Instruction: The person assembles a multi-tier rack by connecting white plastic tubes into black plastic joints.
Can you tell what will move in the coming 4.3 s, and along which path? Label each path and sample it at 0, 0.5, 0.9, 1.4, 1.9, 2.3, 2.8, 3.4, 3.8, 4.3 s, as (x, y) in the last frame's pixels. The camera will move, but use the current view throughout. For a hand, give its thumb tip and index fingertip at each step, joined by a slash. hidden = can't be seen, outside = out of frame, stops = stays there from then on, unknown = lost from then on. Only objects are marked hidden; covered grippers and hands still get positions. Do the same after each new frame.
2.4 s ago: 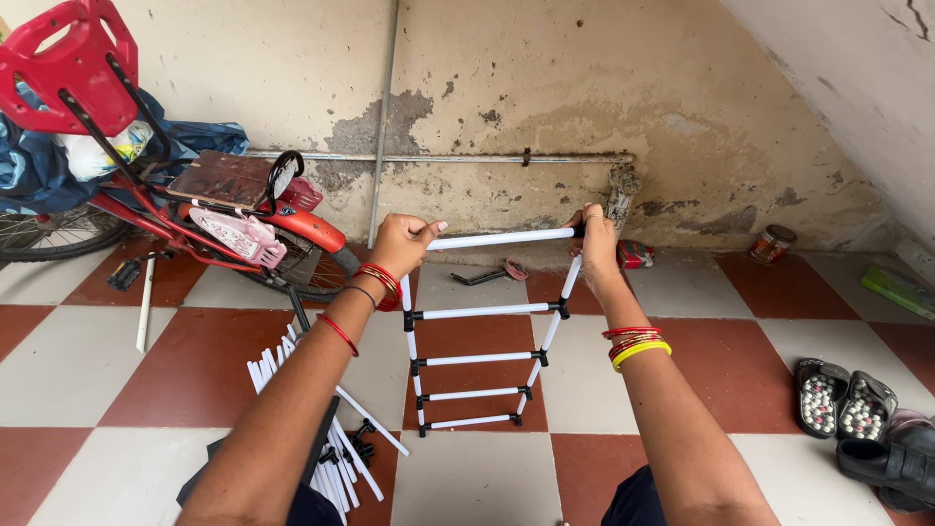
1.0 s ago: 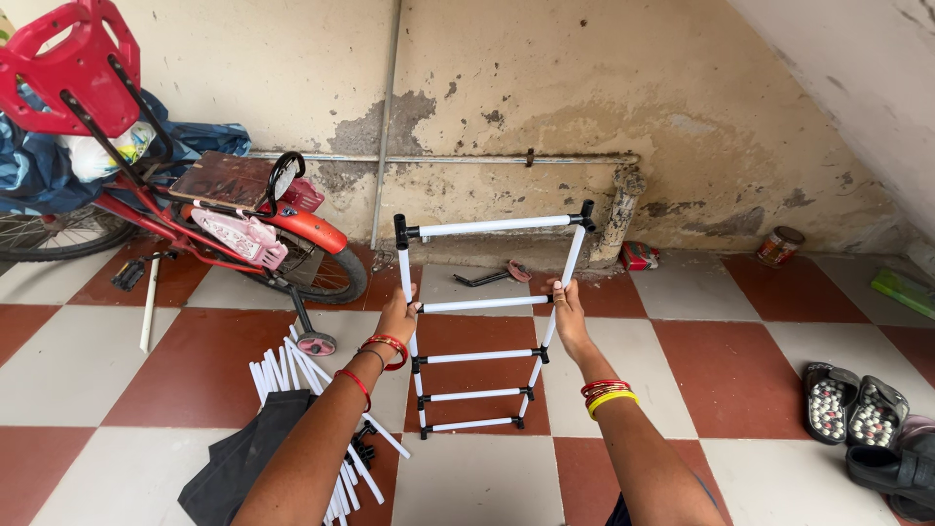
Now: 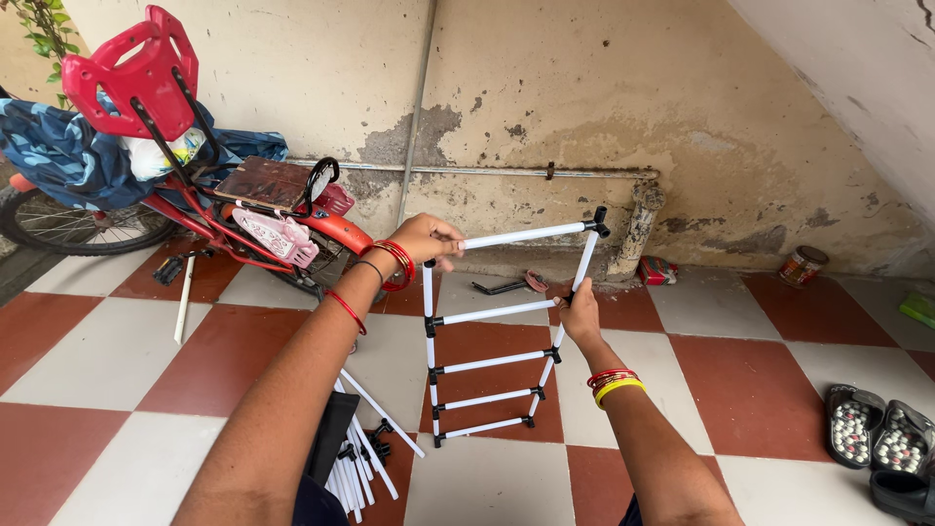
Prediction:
ladder-shaped rack frame of white tubes and black joints: (497, 339) (500, 339) (531, 279) (507, 295) (479, 320) (479, 321) (484, 321) (496, 337) stops
left hand: (461, 246)/(467, 249) (479, 249)/(466, 258) (455, 234)/(456, 251) (447, 284)/(458, 295) (429, 320)/(437, 324) (416, 337)/(425, 341) (420, 350)/(431, 351) (440, 399)/(451, 404) (436, 406)/(452, 413) (431, 420)/(439, 431)
right hand: (559, 298)/(573, 288) (549, 290)/(585, 262) (487, 268)/(504, 237) (459, 296)/(458, 265) (443, 334)/(428, 322) (402, 463)/(366, 440) (366, 442)/(341, 422) (363, 418)/(345, 408) (350, 418)/(333, 416) (447, 440)/(451, 425)

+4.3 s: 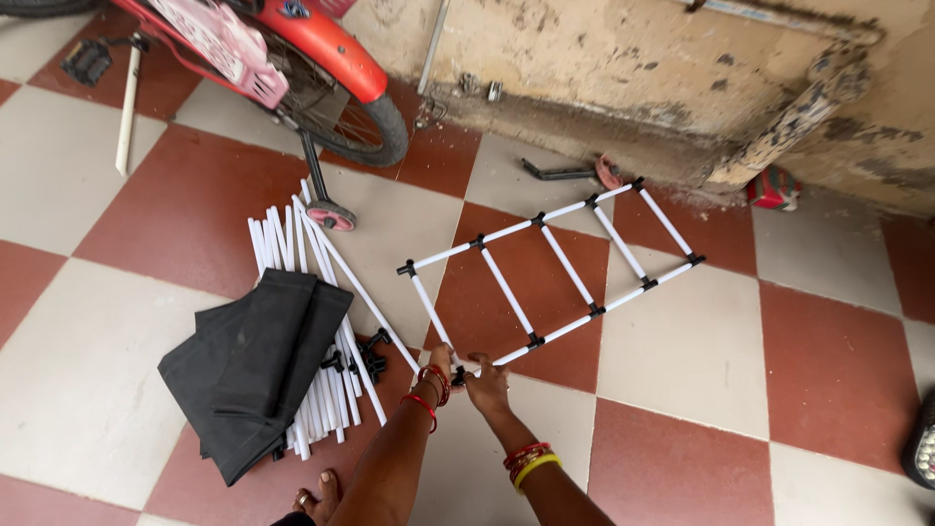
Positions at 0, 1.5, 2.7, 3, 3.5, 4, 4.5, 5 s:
ladder-shaped rack frame of white tubes and black joints: (552, 278) (573, 274) (579, 261) stops
folded black fabric sheets: (256, 368) (256, 368) (256, 368) (256, 368) (232, 353) (246, 359) stops
left hand: (451, 341)/(457, 351) (458, 384)/(458, 380) (355, 358)/(361, 357) (319, 377)/(316, 373) (276, 387)/(267, 372) (329, 391)/(326, 378) (374, 405)/(369, 403) (381, 425)/(377, 427)
right hand: (468, 377)/(475, 356) (465, 375)/(465, 370) (414, 380)/(405, 360) (408, 400)/(392, 382) (393, 430)/(376, 409) (394, 437)/(388, 407) (409, 430)/(403, 411) (419, 439)/(411, 428)

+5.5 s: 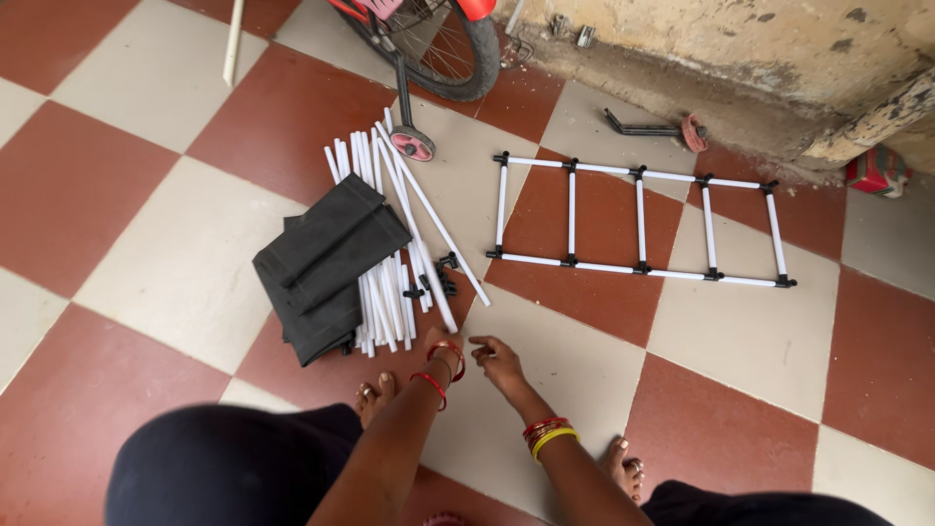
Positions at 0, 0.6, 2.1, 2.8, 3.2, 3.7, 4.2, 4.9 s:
white plastic tube: (435, 289) (482, 293) (481, 322) (472, 325) (475, 322) (482, 325) (483, 313) (477, 300)
black plastic joint: (413, 292) (413, 292) (413, 292) (413, 292) (417, 292) (422, 290) (428, 287) (477, 283)
left hand: (458, 345)/(459, 344) (496, 346)/(490, 335) (460, 349)/(463, 345) (406, 315)/(412, 308) (422, 317)/(420, 311) (421, 336)/(415, 327) (457, 313)/(454, 318) (485, 301)/(481, 303)
right hand: (481, 360)/(470, 339) (503, 366)/(495, 352) (492, 386)/(487, 380) (485, 383)/(480, 378) (488, 380)/(483, 375) (492, 382)/(486, 378) (488, 379)/(484, 371) (484, 380)/(480, 370)

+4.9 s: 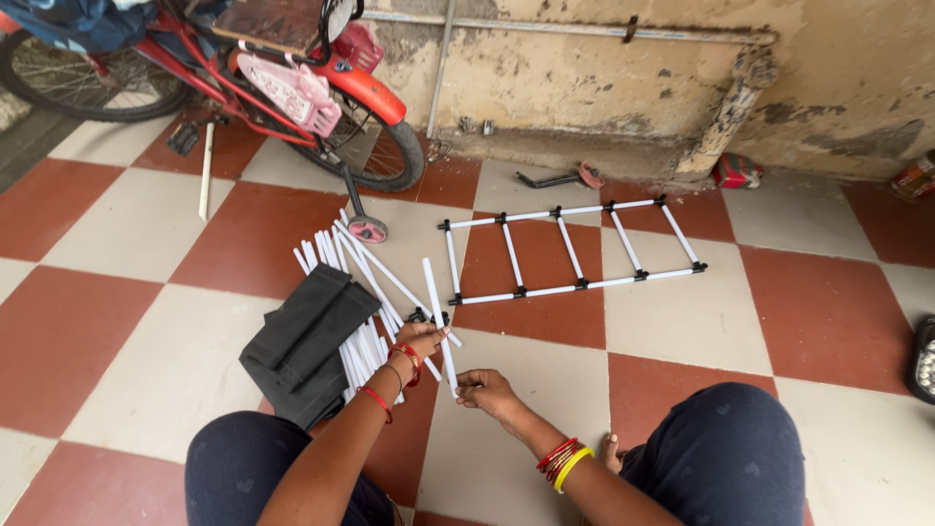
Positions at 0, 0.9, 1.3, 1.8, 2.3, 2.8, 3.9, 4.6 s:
white plastic tube: (440, 327) (482, 344) (470, 337) (485, 342) stops
black plastic joint: (440, 319) (493, 334) (525, 306) (546, 291) (552, 286) (555, 288) (568, 276) (555, 277)
left hand: (448, 329)/(446, 334) (487, 345)/(489, 347) (473, 331)/(479, 342) (486, 342)/(496, 350) stops
right hand: (459, 390)/(455, 385) (498, 342)/(492, 329) (535, 304)/(522, 296) (554, 288)/(546, 278) (560, 286)/(552, 279) (562, 283)/(550, 275) (565, 279)/(569, 277) (557, 281)/(550, 269)

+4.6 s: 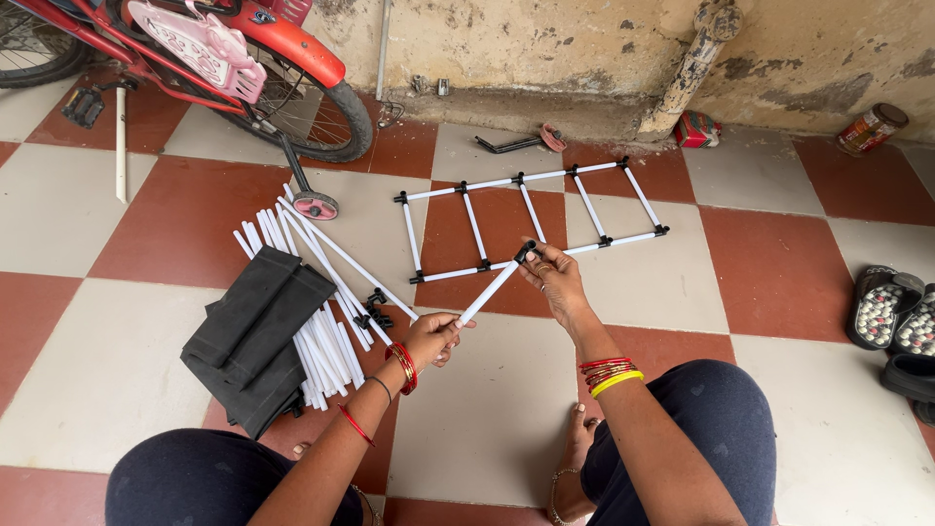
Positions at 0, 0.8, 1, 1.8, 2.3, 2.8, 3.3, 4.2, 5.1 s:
white plastic tube: (463, 320) (464, 320) (464, 319) (473, 313) (489, 315) (448, 319) (433, 313) (441, 310) (449, 326)
black plastic joint: (526, 251) (521, 251) (520, 250) (500, 229) (449, 239) (404, 282) (369, 273) (380, 270) (385, 271)
left hand: (461, 323)/(474, 327) (461, 324)/(475, 329) (460, 322)/(474, 326) (480, 312)/(482, 316) (404, 271)/(408, 264) (400, 255)/(407, 272) (352, 251)/(374, 268) (369, 246)/(380, 262) (374, 248)/(386, 270)
right hand: (528, 255)/(520, 242) (523, 257)/(516, 243) (522, 256)/(515, 242) (471, 299)/(467, 293) (476, 303)/(472, 300) (444, 329)/(444, 321) (456, 332)/(444, 302) (458, 320)/(454, 321) (463, 322)/(450, 347)

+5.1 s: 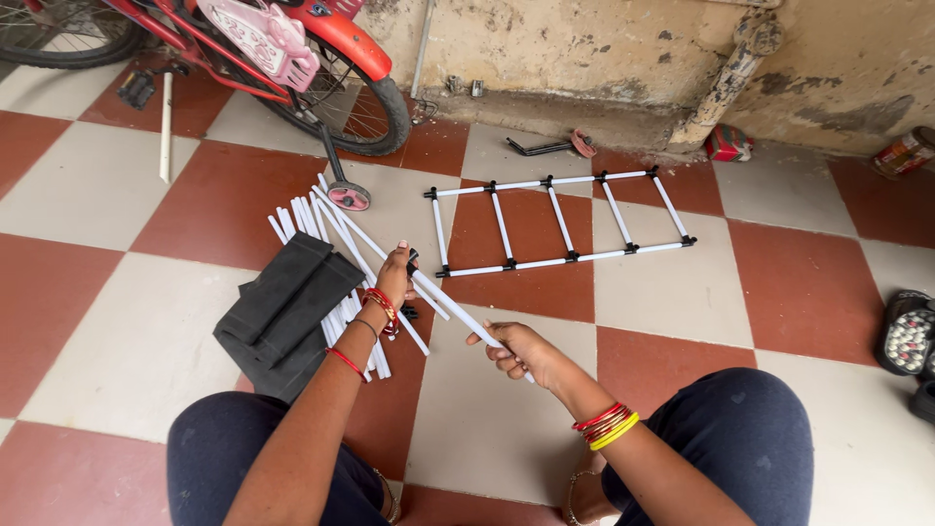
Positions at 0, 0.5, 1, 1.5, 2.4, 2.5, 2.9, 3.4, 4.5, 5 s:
white plastic tube: (472, 324) (462, 304) (459, 298) (428, 293) (379, 317) (382, 316) (383, 310) (383, 304) (408, 289) (409, 288)
black plastic joint: (411, 264) (395, 258) (399, 241) (378, 244) (303, 277) (305, 277) (305, 271) (305, 264) (337, 238) (338, 239)
black plastic joint: hidden hidden hidden (402, 303) (402, 303) (402, 303) (398, 304) (435, 324) (475, 300) (498, 322)
left hand: (401, 241)/(411, 264) (384, 235)/(394, 259) (376, 235)/(390, 256) (443, 306)/(444, 311) (393, 319)/(390, 321) (396, 318)/(393, 320) (398, 311)/(397, 313) (401, 306)/(398, 309) (420, 291)/(422, 293) (422, 289)/(424, 293)
right hand: (488, 322)/(473, 346) (495, 329)/(489, 313) (486, 315)/(475, 327) (454, 313)/(450, 315) (432, 318)/(429, 314) (428, 323)/(426, 311) (411, 326)/(410, 306) (446, 330)/(441, 322) (474, 311)/(486, 305) (489, 342)/(494, 313)

